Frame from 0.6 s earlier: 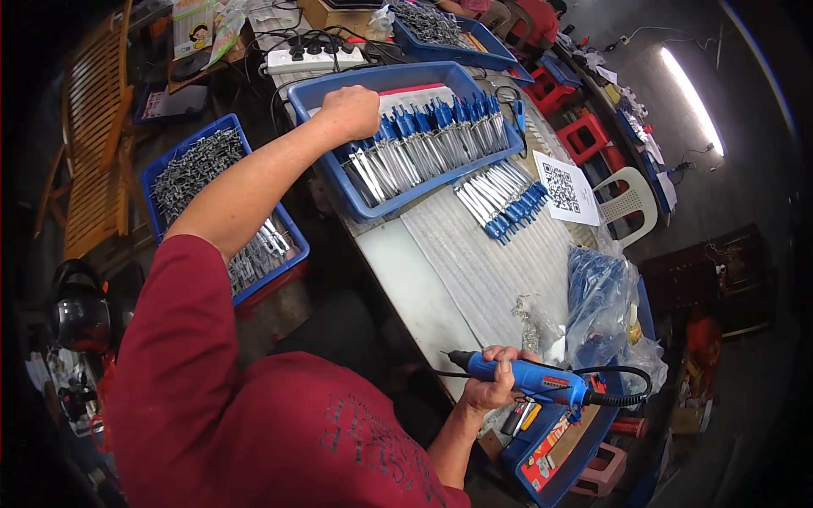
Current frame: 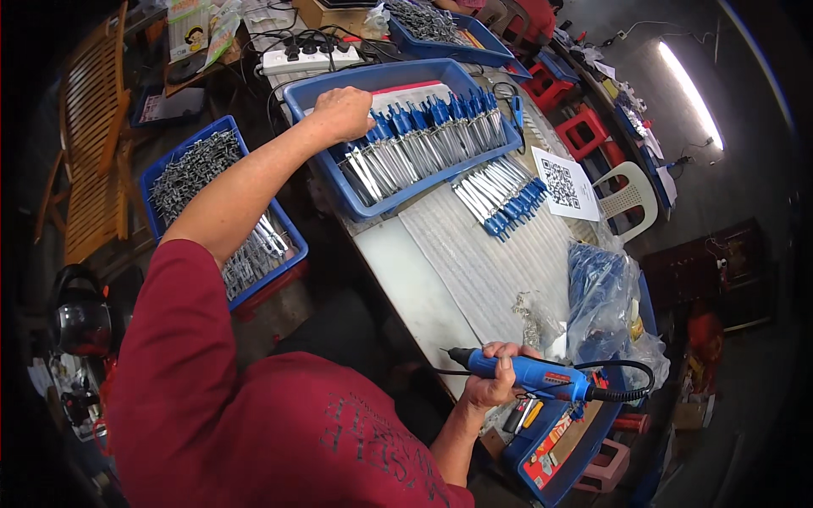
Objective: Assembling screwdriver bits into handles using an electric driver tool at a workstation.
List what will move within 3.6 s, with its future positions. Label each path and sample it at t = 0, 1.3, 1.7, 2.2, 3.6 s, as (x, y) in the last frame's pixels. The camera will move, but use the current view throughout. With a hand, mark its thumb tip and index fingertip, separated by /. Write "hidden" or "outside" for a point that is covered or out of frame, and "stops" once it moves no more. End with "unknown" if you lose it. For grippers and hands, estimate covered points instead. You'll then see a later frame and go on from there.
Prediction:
metal drawing compass with blue handle: (483, 221) (481, 218) (460, 296) (417, 349) (419, 351)
left hand: (369, 122)/(358, 109) (465, 222)/(466, 213) (445, 305)/(437, 309) (407, 359)/(401, 367) (412, 361)/(406, 372)
right hand: (506, 358)/(531, 345) (504, 368)/(530, 354) (508, 372)/(535, 358) (506, 373)/(537, 359) (483, 337)/(521, 327)

